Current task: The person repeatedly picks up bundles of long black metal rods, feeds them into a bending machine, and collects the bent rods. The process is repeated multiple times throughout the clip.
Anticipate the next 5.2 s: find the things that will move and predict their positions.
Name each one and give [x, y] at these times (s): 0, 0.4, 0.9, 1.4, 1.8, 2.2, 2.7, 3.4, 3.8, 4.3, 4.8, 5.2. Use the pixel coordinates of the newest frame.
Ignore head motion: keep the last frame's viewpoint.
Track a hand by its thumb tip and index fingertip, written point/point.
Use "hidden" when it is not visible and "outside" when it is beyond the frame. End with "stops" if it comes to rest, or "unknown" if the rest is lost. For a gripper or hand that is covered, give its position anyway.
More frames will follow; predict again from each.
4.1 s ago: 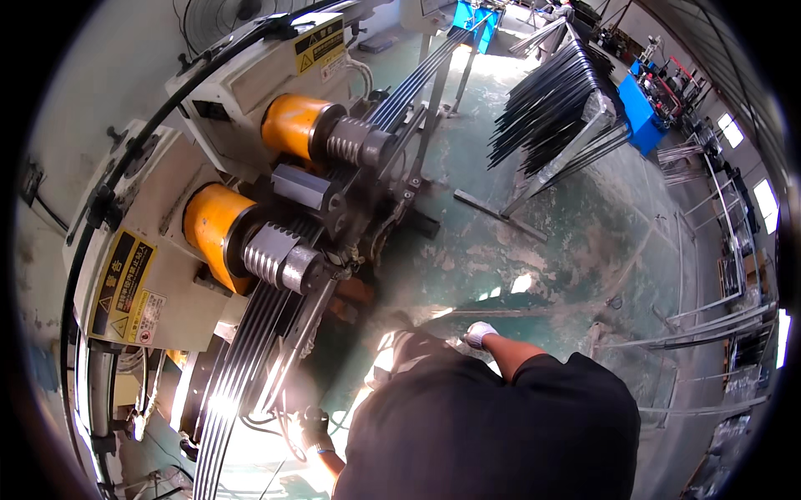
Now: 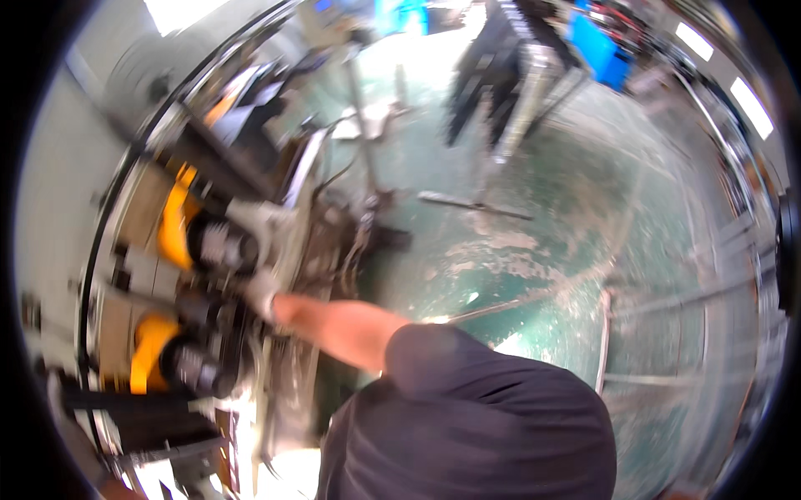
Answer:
bundle of black metal rods: [240, 306] [239, 319] [236, 332] [318, 282] [520, 170] [576, 86] [538, 46] hidden hidden hidden hidden hidden
right hand: [229, 280]/[232, 277] [233, 284]/[233, 275] [233, 284]/[232, 279] [302, 280]/[300, 282] [502, 143]/[501, 154] [556, 63]/[556, 61] [536, 46]/[537, 33] [518, 135]/[516, 135] [461, 272]/[453, 269] outside outside outside

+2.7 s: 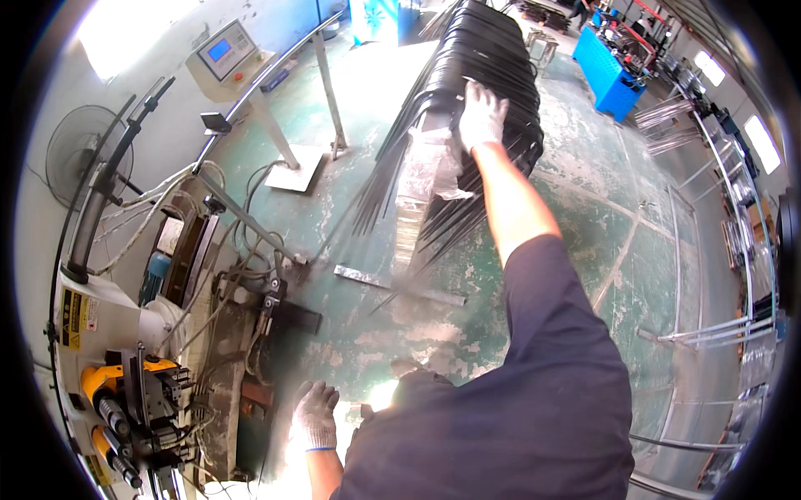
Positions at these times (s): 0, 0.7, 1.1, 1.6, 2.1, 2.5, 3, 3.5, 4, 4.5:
left hand: [309, 391]/[307, 381] [325, 474]/[324, 468] outside unknown
right hand: [465, 107]/[472, 81] [414, 257]/[413, 253] [316, 414]/[311, 408] outside unknown

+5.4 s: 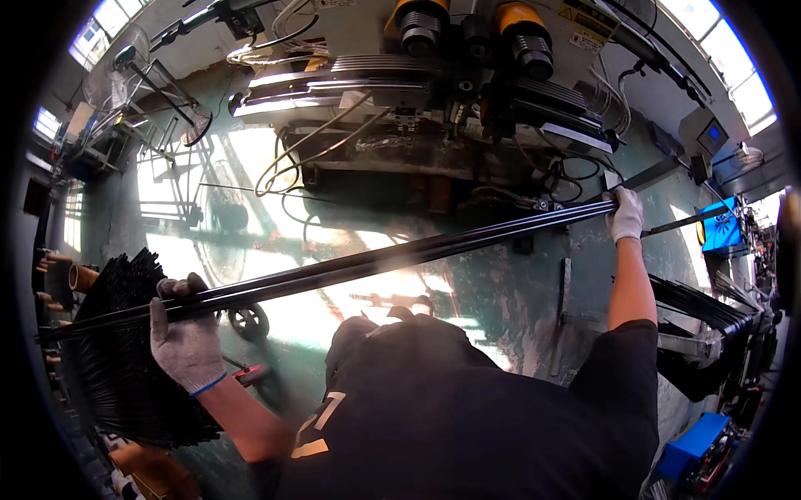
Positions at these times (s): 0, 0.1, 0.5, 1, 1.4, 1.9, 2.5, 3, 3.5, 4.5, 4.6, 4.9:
bundle of black metal rods: [388, 259] [390, 247] [392, 127] [417, 90] [442, 92] [447, 84] [449, 90] [455, 86] [436, 68] [421, 80] [455, 98] [459, 106]
left hand: [154, 299]/[161, 285] [136, 273]/[141, 256] [242, 107]/[255, 95] [218, 88]/[226, 85] [244, 86]/[253, 90] [298, 67]/[310, 70] [264, 78]/[274, 79] [254, 80]/[262, 79] [275, 72]/[290, 72] [166, 111]/[178, 105] [167, 111]/[178, 105] [151, 117]/[163, 109]
right hand: [610, 201]/[616, 197] [621, 209]/[628, 207] [513, 147]/[507, 140] [520, 97]/[513, 96] [502, 79]/[509, 81] [487, 80]/[487, 79] [495, 87]/[488, 89] [502, 118]/[498, 119] [495, 149]/[499, 151] [407, 208]/[400, 215] [409, 212]/[407, 218] [398, 209]/[398, 215]

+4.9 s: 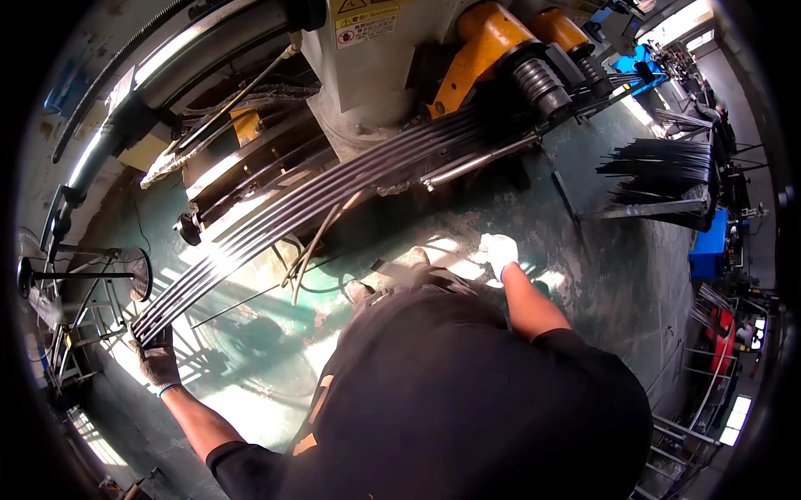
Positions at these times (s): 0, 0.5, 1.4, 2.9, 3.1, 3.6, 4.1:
bundle of black metal rods: [507, 119] [523, 108] [523, 108] [543, 102] [523, 90] [515, 88] [510, 84]
left hand: [130, 343]/[132, 319] [184, 351]/[195, 331] [348, 248]/[354, 244] outside outside outside outside
right hand: [484, 234]/[484, 238] [483, 223]/[483, 229] [520, 264]/[521, 271] [559, 78]/[544, 82] [555, 66]/[545, 62] [546, 67]/[538, 64] [539, 69]/[534, 64]

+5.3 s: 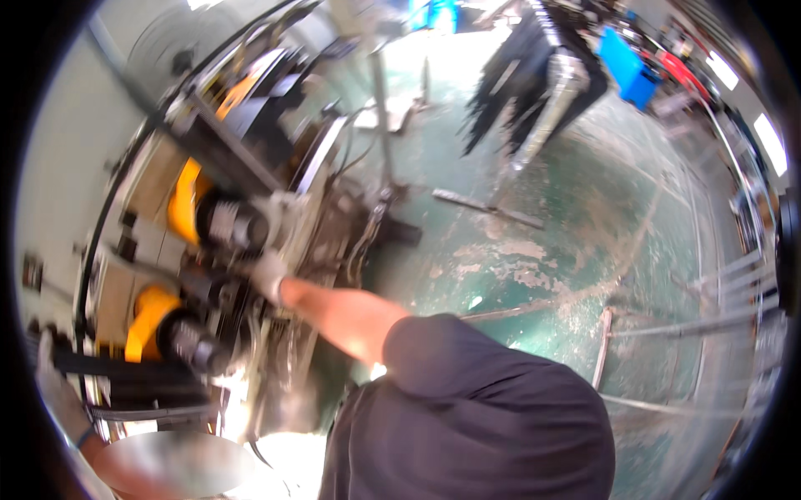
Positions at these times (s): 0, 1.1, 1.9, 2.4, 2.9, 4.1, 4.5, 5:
bundle of black metal rods: [238, 297] [255, 323] [456, 225] [590, 111] [560, 70] hidden hidden hidden
left hand: [39, 326]/[39, 312] [55, 385]/[50, 363] [237, 452]/[220, 434] [471, 263]/[476, 254] [510, 189]/[503, 189] outside stops
right hand: [236, 265]/[239, 258] [242, 277]/[242, 263] [466, 190]/[465, 193] [593, 77]/[598, 76] [574, 53]/[571, 43] [420, 389]/[403, 385] outside outside

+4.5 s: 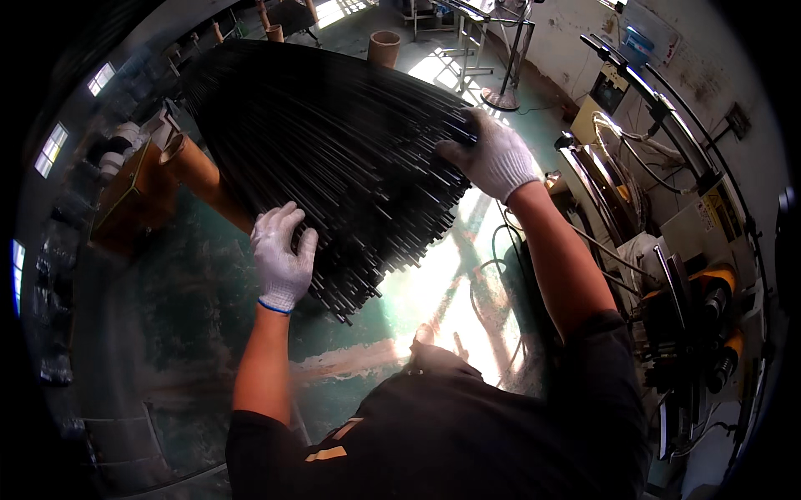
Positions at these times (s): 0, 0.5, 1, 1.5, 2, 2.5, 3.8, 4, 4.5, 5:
bundle of black metal rods: hidden [318, 89] [316, 90] [346, 117] [448, 234] [594, 396] [684, 334] stops
left hand: [310, 232]/[300, 215] [306, 237]/[301, 220] [307, 237]/[302, 222] [309, 235]/[304, 223] [370, 250]/[396, 246] [553, 252]/[562, 260] [628, 175]/[629, 182] [637, 189]/[637, 194] [637, 191]/[641, 198] [641, 206]/[642, 212]
right hand: [443, 147]/[470, 118] [375, 115]/[395, 111] [376, 118]/[401, 113] [489, 256]/[518, 248] [654, 455]/[650, 473] [641, 488]/[641, 492] [697, 369]/[695, 367] [699, 364]/[698, 361] [689, 360]/[686, 360] [693, 362]/[690, 357]

